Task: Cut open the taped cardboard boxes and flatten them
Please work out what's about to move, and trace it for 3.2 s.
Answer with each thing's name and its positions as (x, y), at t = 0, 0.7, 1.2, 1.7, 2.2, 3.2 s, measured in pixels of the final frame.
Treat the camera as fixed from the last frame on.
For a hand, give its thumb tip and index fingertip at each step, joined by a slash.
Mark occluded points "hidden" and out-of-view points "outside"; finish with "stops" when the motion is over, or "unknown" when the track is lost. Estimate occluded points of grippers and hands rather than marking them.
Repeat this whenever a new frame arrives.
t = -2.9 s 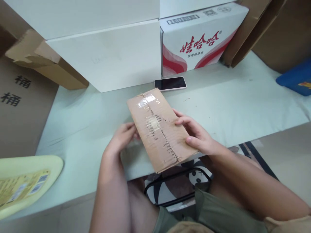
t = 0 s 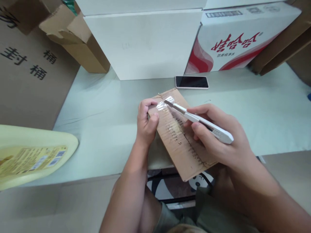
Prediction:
white utility knife: (199, 122) (201, 118) (201, 119) (200, 119) (198, 120) (245, 109)
left hand: (158, 114)/(157, 106) (158, 112)/(155, 105) (156, 113)/(154, 105) (156, 113)/(154, 105) (156, 112)/(155, 105) (138, 95)/(146, 105)
right hand: (188, 123)/(183, 118) (189, 120)/(187, 118) (192, 121)/(187, 118) (191, 122)/(185, 118) (189, 122)/(183, 118) (236, 119)/(236, 101)

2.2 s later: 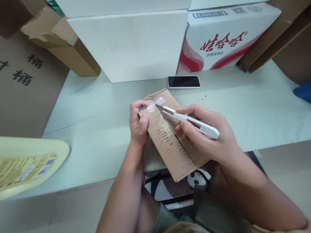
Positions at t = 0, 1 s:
white utility knife: (188, 120) (228, 109)
left hand: (147, 114)/(146, 107) (127, 98)/(137, 108)
right hand: (179, 123)/(174, 119) (220, 119)/(219, 101)

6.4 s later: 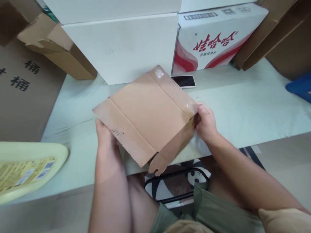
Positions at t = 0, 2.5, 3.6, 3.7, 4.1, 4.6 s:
taped brown cardboard box: (61, 52) (61, 52) (61, 52) (61, 52) (61, 52) (59, 58)
left hand: (113, 105)/(115, 110) (115, 106)/(119, 107) (111, 108)/(116, 110) (109, 108)/(115, 110) (87, 114)/(97, 117) (80, 117)/(86, 120)
right hand: (196, 105)/(189, 109) (225, 80)/(225, 78) (177, 92)/(174, 78) (175, 92)/(171, 77) (101, 89)/(92, 83) (44, 55)/(61, 66)

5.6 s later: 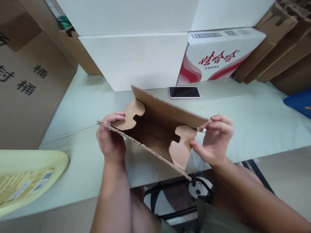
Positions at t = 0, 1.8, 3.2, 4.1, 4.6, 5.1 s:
taped brown cardboard box: (153, 133) (162, 138) (164, 142) (163, 138) stops
left hand: (98, 122)/(122, 123) (127, 112)/(128, 110) (92, 124)/(105, 120) (102, 135)/(113, 128) (100, 140)/(119, 136) (101, 145)/(131, 134)
right hand: (188, 140)/(203, 125) (191, 157)/(178, 138) (195, 154)/(180, 138) (159, 176)/(158, 176) (156, 169)/(156, 173) (157, 169)/(156, 173)

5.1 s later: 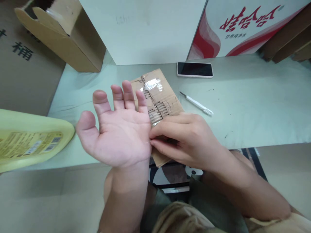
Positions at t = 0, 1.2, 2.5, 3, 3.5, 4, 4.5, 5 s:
taped brown cardboard box: (159, 110) (160, 116) stops
left hand: (86, 100)/(123, 96) (154, 121)/(164, 117) (154, 127)/(163, 128) (163, 124)/(164, 126) (159, 124)/(163, 130) (158, 122)/(164, 127) (159, 125)/(166, 130) (156, 127)/(166, 132)
right hand: (153, 139)/(152, 144) (180, 117)/(177, 126) (173, 118)/(169, 128) (173, 118)/(171, 128) (170, 123)/(168, 131) (170, 126)/(170, 131) (170, 123)/(168, 131) (172, 125)/(168, 131)

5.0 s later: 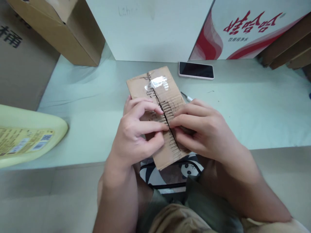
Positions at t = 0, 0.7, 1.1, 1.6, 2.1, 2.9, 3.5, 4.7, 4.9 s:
left hand: (157, 127)/(169, 133) (169, 126)/(169, 128) (162, 121)/(167, 129) (160, 125)/(166, 134) (158, 120)/(168, 127) (166, 127)/(177, 131) (162, 127)/(170, 133) (162, 127)/(165, 137) (162, 125)/(166, 133)
right hand: (175, 126)/(170, 132) (173, 121)/(169, 128) (175, 121)/(169, 129) (173, 125)/(167, 131) (178, 120)/(172, 129) (173, 134)/(183, 126) (177, 123)/(179, 119) (181, 121)/(178, 122) (179, 122)/(178, 129)

